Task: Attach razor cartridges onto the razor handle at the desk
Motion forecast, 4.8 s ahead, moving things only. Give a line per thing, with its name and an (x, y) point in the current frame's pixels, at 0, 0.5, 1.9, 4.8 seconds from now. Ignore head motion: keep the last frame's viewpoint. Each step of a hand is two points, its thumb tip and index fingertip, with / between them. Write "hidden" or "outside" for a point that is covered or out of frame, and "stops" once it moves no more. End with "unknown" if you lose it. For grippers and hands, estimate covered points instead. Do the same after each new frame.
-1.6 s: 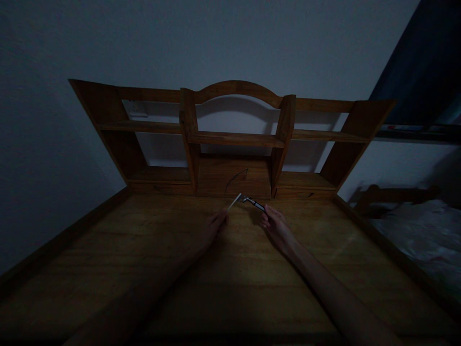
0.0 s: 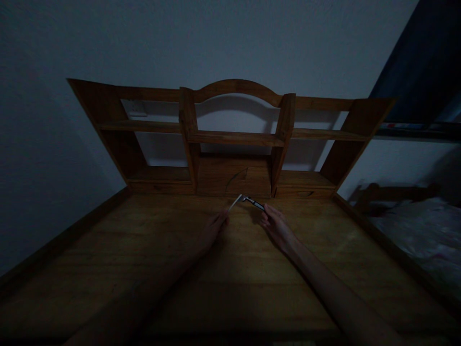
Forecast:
black and silver razor handle: (258, 205) (257, 205) (257, 205) (246, 224)

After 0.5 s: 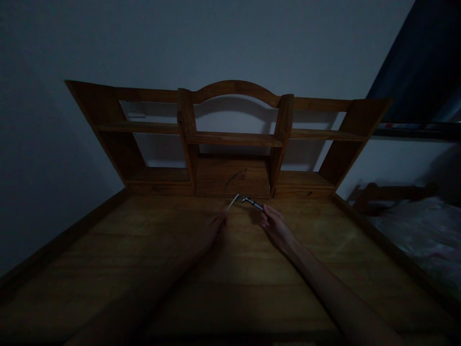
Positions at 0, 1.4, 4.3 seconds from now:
black and silver razor handle: (256, 206) (257, 206) (245, 225)

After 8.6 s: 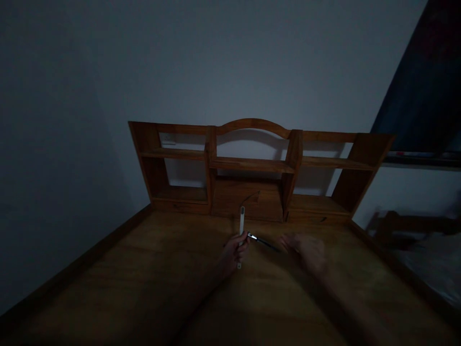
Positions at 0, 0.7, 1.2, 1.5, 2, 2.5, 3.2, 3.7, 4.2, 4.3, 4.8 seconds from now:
white toothbrush: (241, 232) (245, 226) (255, 235) (250, 230) (253, 233) stops
black and silver razor handle: (264, 243) (270, 238) (279, 235) stops
left hand: (246, 233)/(248, 243) (244, 233)/(247, 245) (254, 239)/(252, 252) stops
right hand: (284, 246)/(284, 244) (271, 244)/(271, 247) (279, 241)/(277, 243) (280, 241)/(277, 241) (279, 242)/(276, 242) (280, 242)/(276, 240) (280, 242)/(275, 235) (280, 243)/(275, 237) (279, 244)/(274, 236) (279, 243)/(274, 236) (277, 241)/(275, 238)

